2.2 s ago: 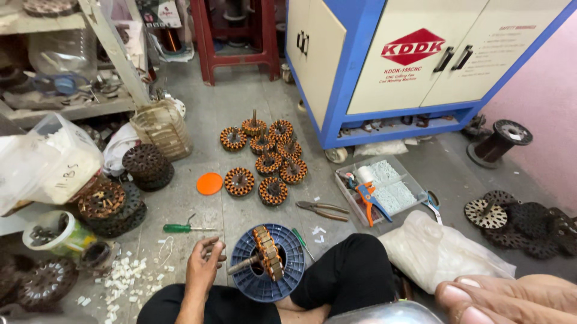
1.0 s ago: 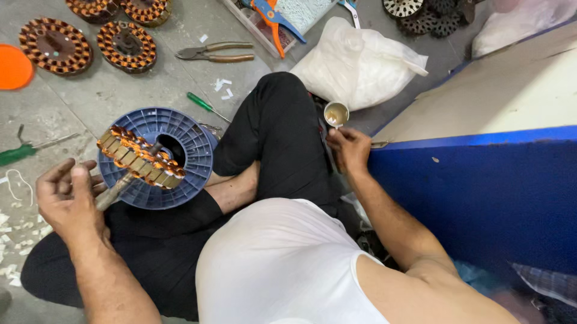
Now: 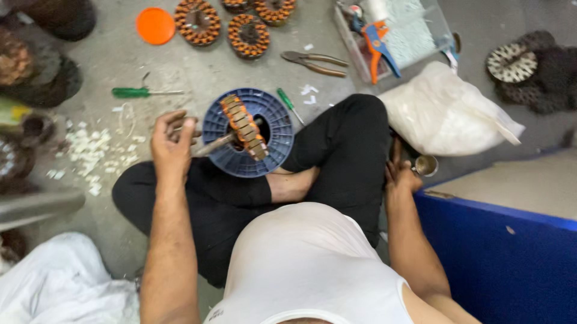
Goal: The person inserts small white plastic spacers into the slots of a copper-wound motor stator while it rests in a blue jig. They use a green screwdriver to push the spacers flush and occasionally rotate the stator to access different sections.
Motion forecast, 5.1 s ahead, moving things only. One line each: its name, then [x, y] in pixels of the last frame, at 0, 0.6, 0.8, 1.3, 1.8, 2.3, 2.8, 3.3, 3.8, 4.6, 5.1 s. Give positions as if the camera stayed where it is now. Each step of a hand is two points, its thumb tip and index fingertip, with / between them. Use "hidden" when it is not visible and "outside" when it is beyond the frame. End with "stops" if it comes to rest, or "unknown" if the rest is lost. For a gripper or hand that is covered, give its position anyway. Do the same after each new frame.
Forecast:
small white plastic spacer: hidden hidden hidden hidden [312, 84] [277, 183] [271, 212] [269, 213] [252, 161] [244, 145] [241, 147]
left hand: [190, 122]/[183, 113] [186, 124]/[175, 114] [183, 126]/[173, 116] [188, 127]/[179, 117] [171, 143]/[163, 133] [266, 204]/[258, 185] [267, 218]/[264, 209] [270, 224]/[265, 221] [240, 174]/[227, 162] [228, 158]/[216, 119] [229, 158]/[218, 121]
right hand: [408, 159]/[408, 163] [379, 107]/[380, 100] [326, 92]/[320, 85] [320, 93]/[318, 89] [312, 90]/[311, 84] [294, 182]/[286, 174] [282, 212]/[275, 203] [278, 216]/[273, 207] [266, 167]/[256, 157] [250, 151]/[253, 145] [249, 153]/[248, 144]

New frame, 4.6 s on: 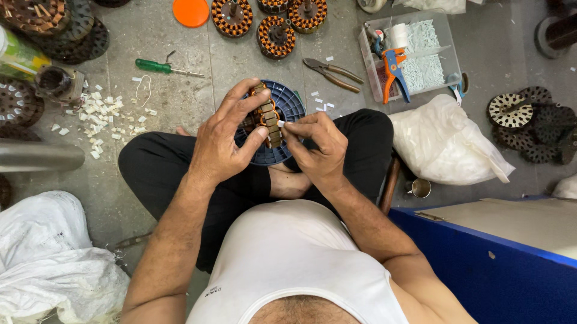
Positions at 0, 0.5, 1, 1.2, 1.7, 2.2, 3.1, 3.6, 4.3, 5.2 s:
green-handled screwdriver: [298, 97] hidden hidden hidden hidden hidden hidden hidden hidden [304, 114]
left hand: [265, 132]/[266, 93] [265, 133]/[267, 95] [267, 135]/[267, 97] [267, 136]/[268, 99] [267, 135]/[268, 99] [265, 139]/[267, 101] [261, 141]/[263, 101] [264, 142]/[264, 100] [257, 138]/[262, 97] [273, 154]/[257, 85]
right hand: [285, 131]/[291, 125] [285, 132]/[288, 122] [286, 132]/[287, 124] [286, 132]/[287, 122] [286, 133]/[287, 123] [279, 133]/[281, 126] [286, 130]/[283, 123] [282, 134]/[281, 124] [277, 132]/[282, 122] [298, 121]/[302, 113]

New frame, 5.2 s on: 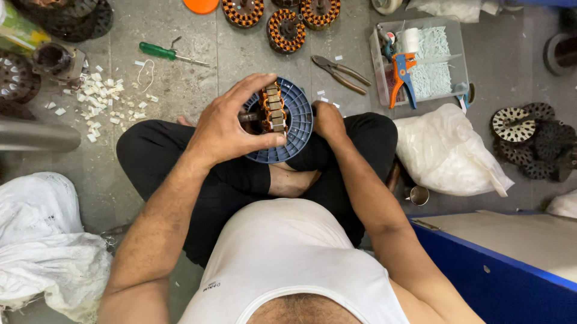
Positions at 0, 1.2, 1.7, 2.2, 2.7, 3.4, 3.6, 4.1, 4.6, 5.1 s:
green-handled screwdriver: [314, 110] [362, 120] [336, 143] [327, 157] [336, 136] [334, 155] [338, 139] [334, 153] [340, 142] [326, 136]
left hand: [284, 148]/[273, 75] [276, 131]/[282, 87] [277, 133]/[285, 85] [277, 133]/[286, 87] [276, 132]/[288, 93] [271, 133]/[285, 95] [269, 134]/[283, 96] [271, 134]/[284, 95] [281, 150]/[272, 109] [282, 149]/[268, 130]
right hand: [306, 116]/[310, 108] [341, 124]/[364, 109] [310, 141]/[339, 131] [302, 145]/[322, 143] [306, 130]/[334, 121] [300, 137]/[323, 153] [303, 135]/[324, 141] [297, 137]/[324, 150] [311, 134]/[334, 132] [299, 129]/[318, 121]

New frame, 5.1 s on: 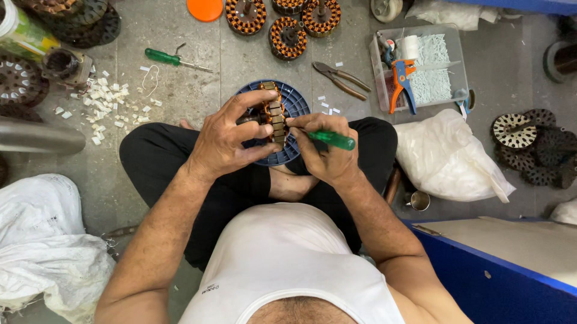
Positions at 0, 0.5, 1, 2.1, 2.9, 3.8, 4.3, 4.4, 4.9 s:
copper-wound stator with shaft: [275, 115] [274, 116] [274, 116] [282, 100] [272, 106] [288, 117] stops
green-handled screwdriver: [322, 137] [332, 112] [331, 127] [329, 101] stops
small white plastic spacer: hidden hidden hidden hidden [330, 91] [310, 192] [302, 200] [305, 204] [316, 163]
left hand: [279, 149]/[265, 130] [279, 149]/[263, 132] [280, 149]/[264, 132] [249, 128]/[232, 101] [222, 122]/[215, 104] [309, 201]/[304, 186] [299, 205]/[295, 197] [302, 206]/[298, 196] [303, 172]/[301, 158]
right hand: [296, 130]/[314, 122] [302, 123]/[325, 103] [297, 128]/[318, 117] [392, 71]/[396, 65] [339, 96]/[340, 93] [317, 196]/[318, 185] [310, 202]/[313, 193] [312, 203]/[316, 198] [326, 168]/[326, 160]

